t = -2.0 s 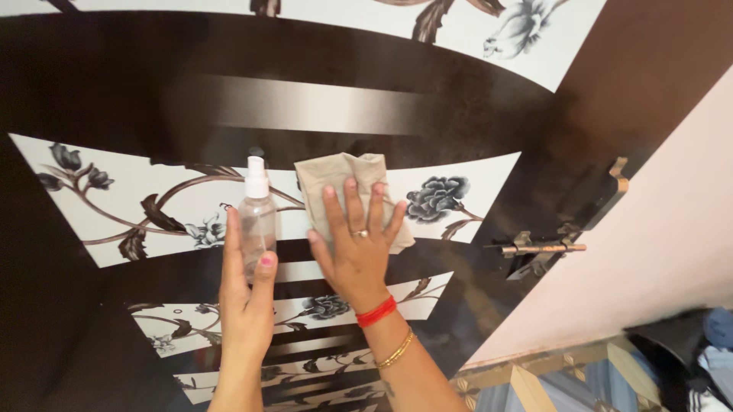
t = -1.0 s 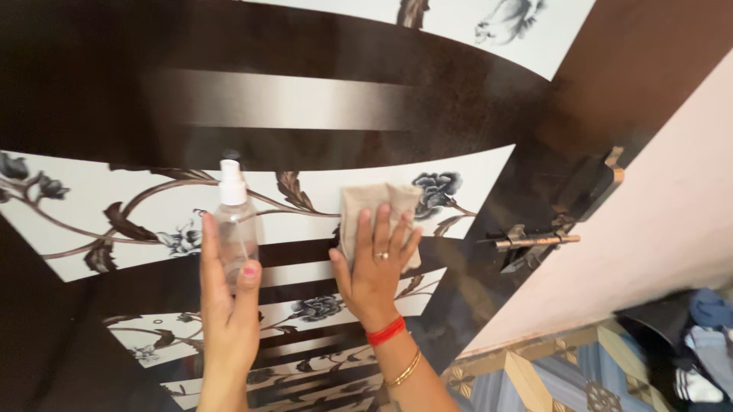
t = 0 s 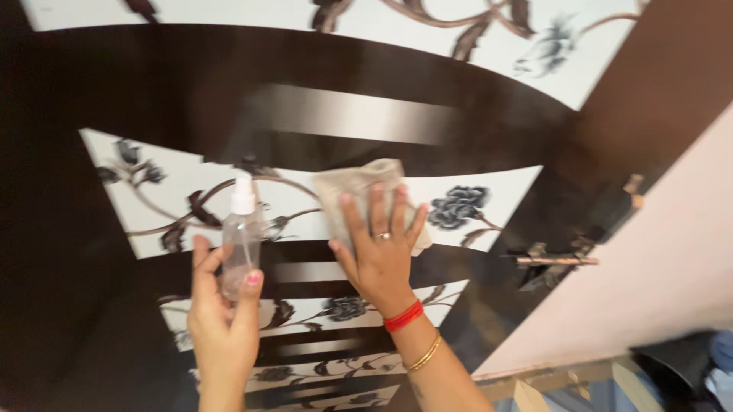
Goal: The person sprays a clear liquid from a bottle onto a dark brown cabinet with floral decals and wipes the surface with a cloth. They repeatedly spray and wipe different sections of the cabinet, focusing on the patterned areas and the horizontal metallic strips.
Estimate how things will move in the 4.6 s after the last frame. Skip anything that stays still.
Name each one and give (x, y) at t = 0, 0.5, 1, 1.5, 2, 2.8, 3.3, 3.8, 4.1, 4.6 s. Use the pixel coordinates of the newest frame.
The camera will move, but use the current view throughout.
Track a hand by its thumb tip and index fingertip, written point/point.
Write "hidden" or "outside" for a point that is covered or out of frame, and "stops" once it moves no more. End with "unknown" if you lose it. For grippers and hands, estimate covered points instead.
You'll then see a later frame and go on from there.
clear spray bottle with white nozzle: (242, 238) (207, 242) (231, 242) (232, 246) (261, 255) (257, 256) (253, 256) stops
beige cloth: (366, 205) (295, 200) (377, 216) (442, 225) (422, 244) (475, 208) (477, 212) (471, 220) (449, 224) (381, 226)
left hand: (253, 271)/(226, 246) (225, 277)/(208, 254) (245, 275)/(219, 252) (250, 277)/(220, 258) (271, 287)/(244, 260) (267, 289)/(245, 264) (262, 291)/(239, 265) (266, 291)/(244, 264) (264, 291)/(239, 264) (260, 292)/(235, 266)
right hand: (334, 237)/(348, 195) (283, 239)/(271, 198) (331, 242)/(369, 205) (395, 249)/(438, 219) (384, 264)/(415, 230) (425, 231)/(481, 202) (426, 230)/(480, 204) (425, 235)/(478, 211) (410, 241)/(457, 212) (350, 251)/(379, 211)

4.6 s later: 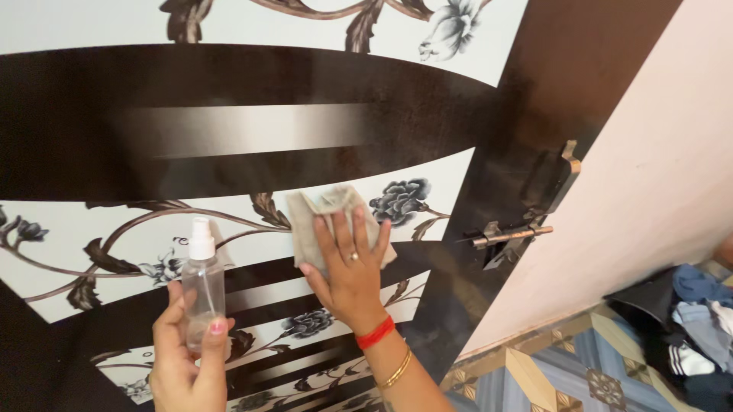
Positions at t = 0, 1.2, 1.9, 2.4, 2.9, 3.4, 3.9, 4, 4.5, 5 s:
clear spray bottle with white nozzle: (203, 285) (218, 288) (352, 233) (414, 234) (406, 251) (352, 264) (347, 266) (346, 268) (342, 270) (350, 263)
beige cloth: (336, 228) (349, 234) (348, 215) (375, 216) (337, 226) (229, 241) (215, 254) (194, 266) (143, 274) (219, 257)
left hand: (217, 319)/(189, 297) (222, 321)/(198, 295) (352, 277)/(337, 241) (374, 256)/(362, 207) (361, 233)/(347, 200) (269, 243)/(268, 217) (262, 259)/(236, 230) (242, 259)/(201, 237) (215, 253)/(172, 227) (287, 260)/(262, 225)
right hand: (309, 259)/(329, 214) (318, 256)/(343, 217) (345, 268)/(338, 220) (395, 253)/(401, 213) (395, 271)/(403, 239) (343, 285)/(353, 246) (336, 280)/(364, 237) (336, 281)/(359, 241) (332, 285)/(355, 248) (338, 282)/(362, 237)

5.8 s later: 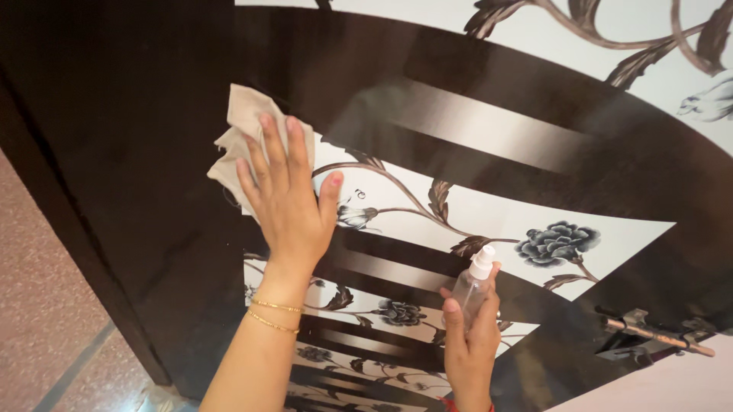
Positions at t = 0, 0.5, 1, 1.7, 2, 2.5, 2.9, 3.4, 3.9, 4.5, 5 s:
beige cloth: (261, 152) (249, 169) (310, 187) (330, 180) (311, 206) (326, 178) (313, 225) (267, 143) (253, 149) (317, 174) (336, 178)
left hand: (339, 177)/(292, 129) (329, 188)/(271, 144) (376, 212)/(353, 165) (398, 218)/(372, 167) (380, 233)/(355, 190) (396, 218)/(374, 167) (374, 252)/(348, 209) (347, 173)/(301, 119) (333, 177)/(275, 129) (389, 212)/(358, 155) (405, 220)/(382, 162)
right hand: (452, 299)/(492, 268) (450, 298)/(490, 266) (449, 298)/(488, 267) (451, 299)/(477, 271) (450, 298)/(486, 267) (449, 299)/(484, 268) (448, 299)/(481, 270) (450, 300)/(479, 272) (450, 297)/(489, 266) (447, 295)/(481, 267) (447, 294)/(477, 267)

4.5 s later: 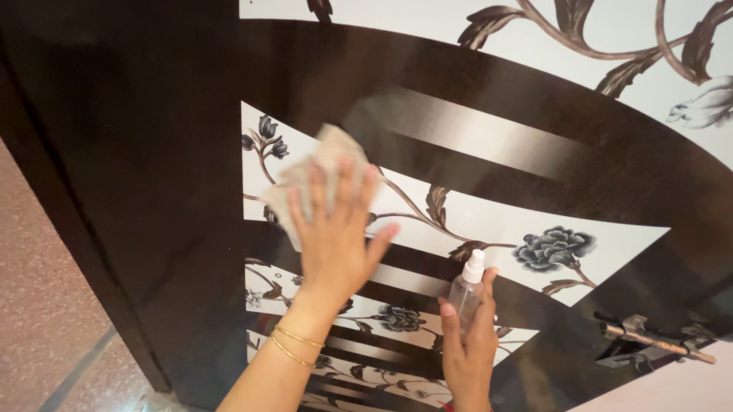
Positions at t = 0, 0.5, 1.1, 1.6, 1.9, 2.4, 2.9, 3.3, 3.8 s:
clear spray bottle with white nozzle: (467, 292) (466, 291) (534, 309) (594, 314) (600, 315) (627, 330) (635, 329) (634, 326) (626, 322)
beige cloth: (321, 183) (339, 187) (346, 177) (388, 201) (415, 224) (463, 268) (525, 275) (530, 247) (479, 277)
left hand: (391, 220)/(361, 165) (407, 229)/(384, 171) (414, 219)/(396, 165) (446, 249)/(444, 195) (468, 266)/(471, 218) (502, 319)/(533, 279) (549, 319)/(589, 296) (561, 300)/(601, 264) (503, 321)/(541, 292)
right hand: (449, 303)/(482, 276) (449, 302)/(479, 276) (520, 324)/(529, 303) (579, 322)/(597, 304) (586, 322)/(603, 307) (610, 337)/(635, 317) (619, 338)/(632, 317) (618, 337)/(635, 317) (611, 332)/(624, 316)

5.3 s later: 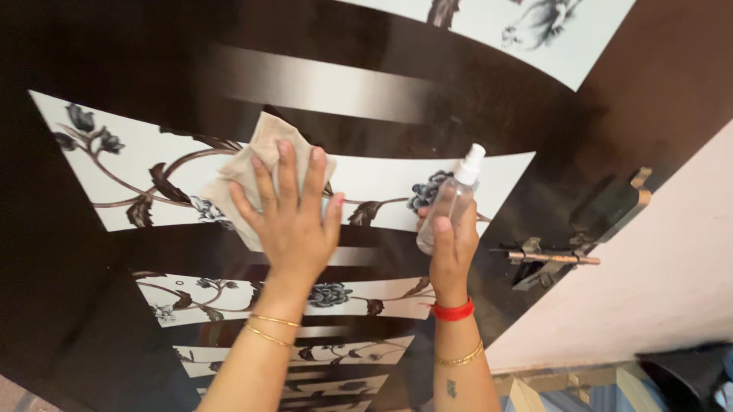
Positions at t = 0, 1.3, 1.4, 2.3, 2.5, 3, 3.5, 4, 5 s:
clear spray bottle with white nozzle: (451, 200) (440, 208) (438, 209) (431, 211) (428, 195) (460, 132) (448, 150) (448, 150) (444, 165)
beige cloth: (271, 177) (288, 123) (323, 109) (241, 115) (290, 121) (250, 69) outside (200, 132) (218, 104)
left hand: (341, 193)/(318, 150) (362, 155)/(357, 105) (380, 152)/(394, 104) (332, 133)/(307, 78) (365, 149)/(359, 99) (350, 104)/(326, 32) (345, 34)/outside (304, 156)/(257, 97) (304, 136)/(282, 77)
right hand: (444, 216)/(444, 187) (429, 223)/(439, 197) (426, 225)/(436, 198) (421, 227)/(430, 201) (414, 214)/(425, 185) (429, 161)/(453, 116) (418, 172)/(442, 137) (416, 174)/(441, 139) (411, 182)/(442, 148)

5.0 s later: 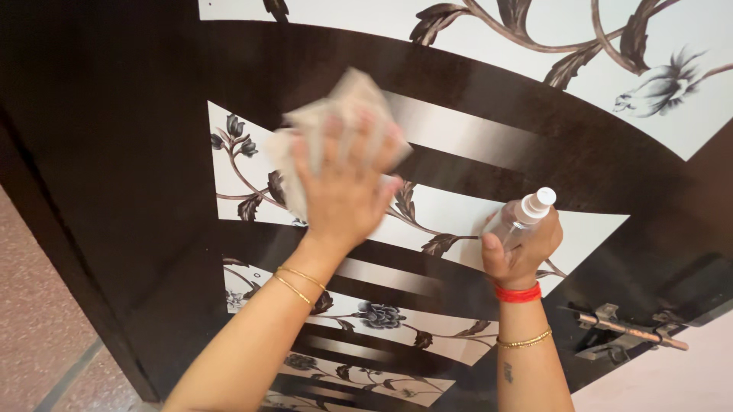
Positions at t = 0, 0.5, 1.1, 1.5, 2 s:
clear spray bottle with white nozzle: (514, 224) (511, 229) (469, 220) (441, 252) (439, 257)
beige cloth: (337, 143) (337, 176) (305, 210) (332, 229) (321, 227)
left hand: (395, 178)/(391, 130) (388, 209)/(391, 168) (366, 240)/(341, 194) (386, 258)/(382, 213) (348, 259)/(343, 219)
right hand: (483, 233)/(513, 209) (481, 237)/(513, 211) (448, 239)/(472, 221) (424, 267)/(438, 246) (422, 270)/(434, 251)

